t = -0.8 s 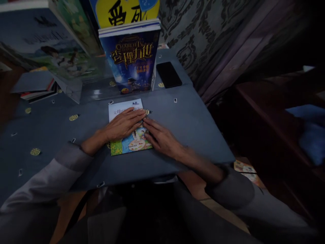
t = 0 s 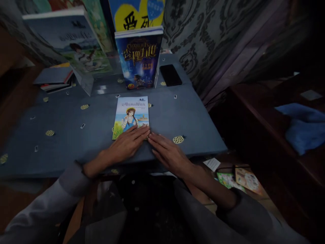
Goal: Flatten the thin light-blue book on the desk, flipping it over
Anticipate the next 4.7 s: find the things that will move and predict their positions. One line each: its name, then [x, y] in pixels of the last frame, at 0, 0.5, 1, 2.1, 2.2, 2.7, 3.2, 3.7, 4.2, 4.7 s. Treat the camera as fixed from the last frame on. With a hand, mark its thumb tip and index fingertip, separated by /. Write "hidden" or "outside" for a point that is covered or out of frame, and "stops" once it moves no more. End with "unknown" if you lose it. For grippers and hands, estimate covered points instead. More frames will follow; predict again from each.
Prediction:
thin light-blue book: [132, 118] [132, 118] [132, 118] [132, 118] [132, 118] [132, 118] [132, 118] [132, 118] [132, 118] [153, 107]
left hand: [142, 142]/[151, 133] [144, 129]/[153, 124] [143, 126]/[150, 119] [152, 127]/[156, 116] [153, 126]/[156, 115] [165, 116]/[168, 110] [160, 98]/[160, 91] [139, 107]/[142, 100] [153, 137]/[160, 128] [140, 109]/[137, 100]
right hand: [154, 151]/[144, 141] [154, 138]/[145, 128] [152, 134]/[144, 125] [168, 127]/[163, 117] [167, 126]/[162, 115] [172, 125]/[167, 112] [172, 126]/[166, 115] [170, 126]/[163, 116] [172, 122]/[164, 115] [168, 116]/[162, 109]

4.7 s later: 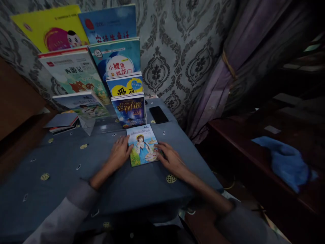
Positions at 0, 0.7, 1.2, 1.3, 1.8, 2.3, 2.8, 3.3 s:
thin light-blue book: [143, 144] [138, 155] [125, 143] [121, 132] [128, 162] stops
left hand: [133, 146]/[131, 137] [127, 145]/[127, 142] [115, 136]/[120, 129] [108, 133]/[114, 125] [110, 171]/[120, 164] [115, 153]/[118, 144] [120, 152]/[123, 142] [137, 173]/[145, 161]
right hand: [157, 152]/[152, 145] [153, 155]/[150, 147] [138, 140]/[136, 136] [137, 130]/[134, 125] [146, 168]/[135, 167] [118, 154]/[113, 144] [137, 145]/[131, 139] [135, 147]/[131, 139]

